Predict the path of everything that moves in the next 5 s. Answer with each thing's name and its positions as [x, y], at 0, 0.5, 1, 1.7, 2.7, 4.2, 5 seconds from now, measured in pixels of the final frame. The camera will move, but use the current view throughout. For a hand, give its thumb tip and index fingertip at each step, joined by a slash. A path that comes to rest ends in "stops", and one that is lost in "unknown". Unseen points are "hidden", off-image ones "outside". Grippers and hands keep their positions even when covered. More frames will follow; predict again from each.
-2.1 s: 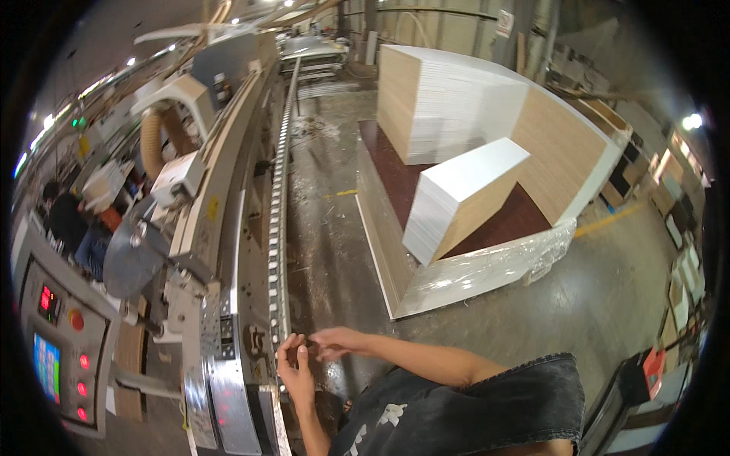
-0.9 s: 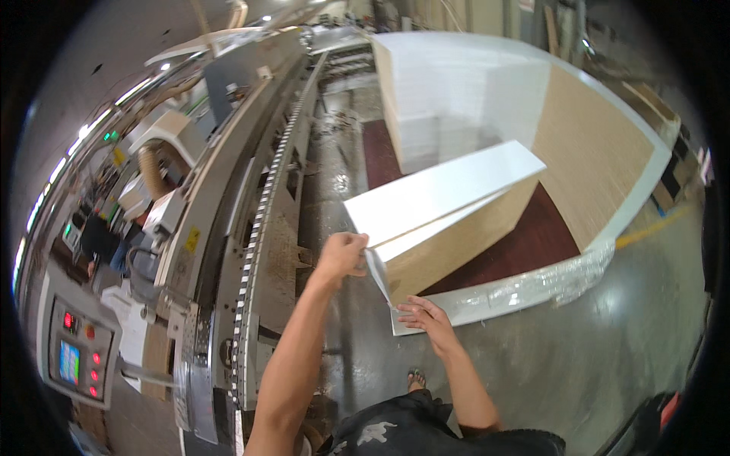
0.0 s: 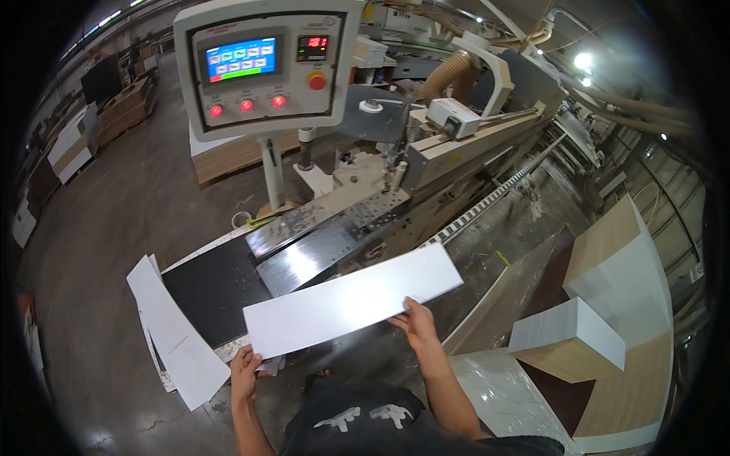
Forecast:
long white panel: [354, 300] [298, 271] [317, 249] [362, 223] hidden hidden hidden
long white panel: [599, 331] [599, 331] [599, 331] [599, 331] [599, 331] [484, 316] [293, 280]
left hand: [261, 352]/[260, 345] [240, 339]/[231, 331] [245, 337]/[228, 325] [318, 288]/[299, 273] [435, 298]/[438, 290] [344, 327]/[345, 322] [237, 346]/[221, 329]
right hand: [409, 299]/[401, 298] [344, 267]/[364, 260] [353, 269]/[368, 250] [407, 224]/[409, 216] [398, 364]/[402, 343] [520, 342]/[514, 336] [340, 270]/[352, 266]

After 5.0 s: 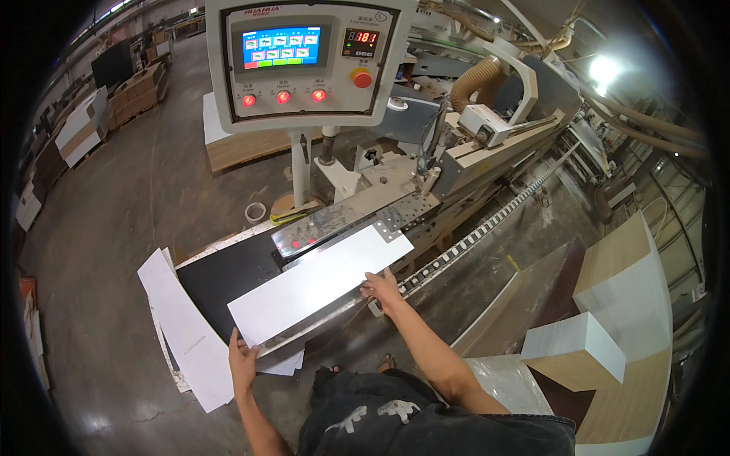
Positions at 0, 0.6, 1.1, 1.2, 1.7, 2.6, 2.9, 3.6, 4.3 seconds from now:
long white panel: [319, 283] [336, 260] [380, 238] [387, 236] [410, 220] hidden hidden hidden hidden
long white panel: [605, 345] [605, 345] [605, 345] [605, 345] [605, 345] [605, 345] [605, 351] [578, 339] [341, 305]
left hand: [256, 347]/[239, 330] [261, 343]/[243, 327] [313, 307]/[298, 289] [324, 301]/[308, 283] [364, 278]/[354, 260] [560, 353]/[564, 339] [575, 340]/[576, 324] [512, 322]/[506, 319] [255, 366]/[250, 357]
right hand: [366, 273]/[377, 269] [368, 273]/[390, 255] [407, 239]/[423, 231] [417, 233]/[432, 222] [401, 244]/[384, 246] [460, 391]/[461, 388] [488, 410]/[489, 409] [551, 376]/[547, 365] [383, 303]/[382, 307]

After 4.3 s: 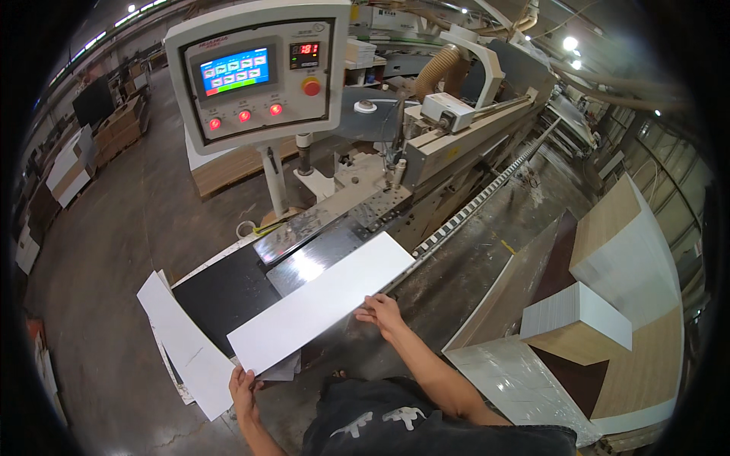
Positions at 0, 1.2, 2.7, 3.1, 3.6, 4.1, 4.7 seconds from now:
long white panel: [323, 302] [337, 251] hidden hidden hidden hidden hidden
long white panel: [605, 313] [605, 313] [605, 313] [591, 316] [530, 293] [368, 312] [317, 302]
left hand: [250, 371]/[246, 363] [271, 331]/[251, 319] [562, 294]/[555, 281] [563, 288]/[555, 284] [452, 281]/[442, 272] [279, 364]/[263, 348] [242, 364]/[235, 356]
right hand: [366, 297]/[365, 301] [367, 260]/[379, 246] [556, 324]/[570, 330] [546, 317]/[564, 312] [545, 324]/[540, 316] [439, 283]/[432, 292] [384, 271]/[387, 270]

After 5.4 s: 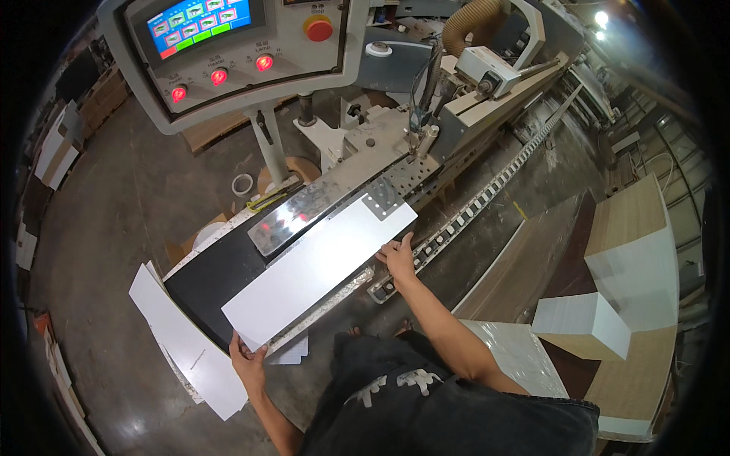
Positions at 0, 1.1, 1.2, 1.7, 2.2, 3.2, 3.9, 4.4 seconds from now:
long white panel: [319, 270] [361, 221] [367, 215] [404, 200] hidden hidden hidden hidden
long white panel: [613, 325] [613, 325] [613, 325] [613, 325] [613, 325] [567, 326] [357, 306] [311, 272]
left hand: [264, 347]/[237, 331] [304, 309]/[278, 297] [314, 295]/[287, 285] [364, 245]/[338, 237] [460, 285]/[459, 269] [513, 300]/[505, 295] [255, 368]/[253, 358] [254, 349]/[234, 336]
right hand: [382, 247]/[404, 231] [414, 207]/[428, 204] [422, 201]/[431, 195] [480, 243]/[477, 242] [606, 299]/[616, 302] [599, 344]/[604, 344] [451, 277]/[446, 274] [388, 230]/[394, 223]

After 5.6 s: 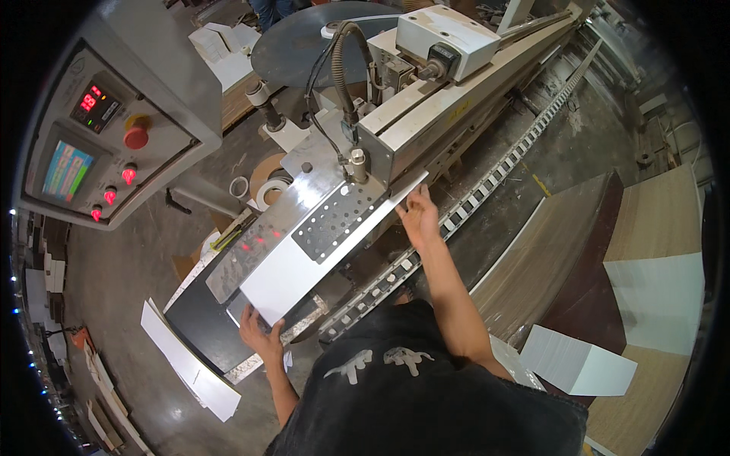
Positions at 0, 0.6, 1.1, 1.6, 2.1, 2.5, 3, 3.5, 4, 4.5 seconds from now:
long white panel: [317, 255] [368, 217] hidden hidden hidden hidden hidden hidden hidden hidden
long white panel: [605, 372] [605, 372] [605, 372] [603, 355] [594, 358] [483, 345] [290, 316] [284, 315] [288, 301] [289, 285]
left hand: [282, 321]/[257, 311] [314, 309]/[299, 291] [429, 350]/[435, 335] [567, 373]/[577, 351] [545, 359]/[539, 352] [350, 377]/[351, 363] [235, 382]/[233, 372] [238, 378]/[238, 370] [234, 368]/[228, 359] [250, 359]/[228, 348]
right hand: [413, 195]/[416, 178] [366, 254]/[354, 248] [438, 317]/[428, 302] [484, 410]/[482, 402] [520, 407]/[520, 396] [535, 393]/[531, 380] [355, 309]/[351, 302] [297, 332]/[300, 308] [311, 319]/[347, 286] [305, 300]/[345, 263]

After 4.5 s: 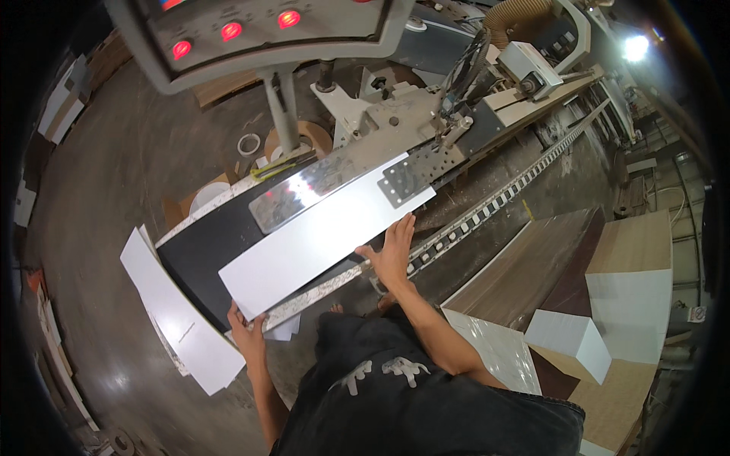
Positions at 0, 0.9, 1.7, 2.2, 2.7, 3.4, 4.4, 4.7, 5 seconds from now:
long white panel: [325, 237] [406, 183] hidden hidden hidden hidden hidden hidden hidden
long white panel: [593, 348] [593, 348] [593, 348] [593, 348] [593, 352] [490, 317] [311, 243] [324, 233] [359, 211]
left hand: [263, 315]/[236, 300] [353, 238]/[319, 224] [558, 351]/[568, 339] [573, 327]/[568, 300] [573, 311]/[565, 310] [368, 332]/[365, 314] [252, 321]/[226, 303] [253, 321]/[233, 307] [280, 303]/[258, 284]
right hand: [355, 250]/[400, 220] [472, 215]/[477, 206] [411, 395]/[404, 394] [435, 401]/[431, 398] [511, 366]/[509, 358] [516, 329]/[513, 321] [361, 243]/[385, 222] [373, 244]/[393, 221] [405, 224]/[422, 201]

